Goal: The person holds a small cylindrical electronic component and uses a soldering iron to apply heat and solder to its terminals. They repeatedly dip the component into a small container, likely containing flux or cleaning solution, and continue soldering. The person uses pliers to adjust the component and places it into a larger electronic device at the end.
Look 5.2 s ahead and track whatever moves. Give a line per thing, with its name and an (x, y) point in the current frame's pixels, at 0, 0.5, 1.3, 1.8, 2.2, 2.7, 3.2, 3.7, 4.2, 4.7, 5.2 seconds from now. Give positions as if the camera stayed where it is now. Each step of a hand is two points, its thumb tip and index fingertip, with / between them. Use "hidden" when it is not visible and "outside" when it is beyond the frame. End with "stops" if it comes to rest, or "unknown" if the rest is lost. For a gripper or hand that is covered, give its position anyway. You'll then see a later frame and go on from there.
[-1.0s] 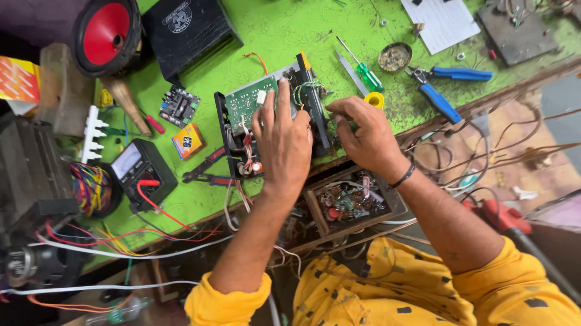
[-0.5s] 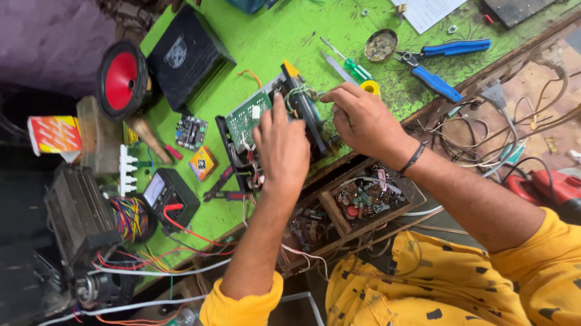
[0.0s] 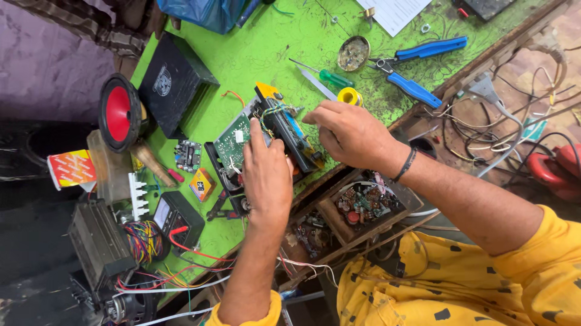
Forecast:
open black amplifier chassis with green circuit board: (259, 145) (263, 145) (248, 154) (255, 147) (253, 144) (250, 149) (248, 145) (248, 147) (245, 152) (242, 154) (240, 155)
left hand: (287, 159)/(277, 143) (283, 155)/(282, 148) (276, 149)/(272, 148) (283, 154)/(278, 142) (280, 149)/(275, 142) (277, 147)/(281, 141) (277, 142)/(276, 132) (276, 140)/(277, 131) (259, 128)/(243, 114) (272, 163)/(236, 136) (249, 157)/(232, 138)
right hand: (324, 130)/(308, 121) (325, 129)/(311, 122) (305, 168)/(303, 146) (317, 167)/(314, 152) (320, 164)/(315, 151) (315, 166)/(313, 156) (299, 120)/(289, 116) (294, 119)/(290, 112) (274, 136)/(263, 128) (248, 156)/(246, 142) (247, 165)/(223, 136)

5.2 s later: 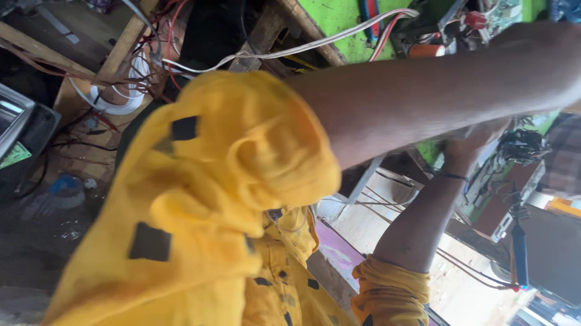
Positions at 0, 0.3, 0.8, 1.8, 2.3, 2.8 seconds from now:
open black amplifier chassis with green circuit board: (458, 41) (466, 66) (477, 74) (488, 76) (478, 76) hidden
left hand: (509, 117)/(534, 86) (511, 85)/(562, 57) (488, 87)/(543, 61) (517, 84)/(545, 69) (519, 74)/(532, 65) unknown
right hand: (473, 84)/(533, 55) (470, 83)/(493, 73) (483, 99)/(487, 100) (510, 93)/(509, 88) (510, 90)/(519, 75) (497, 80)/(534, 55)

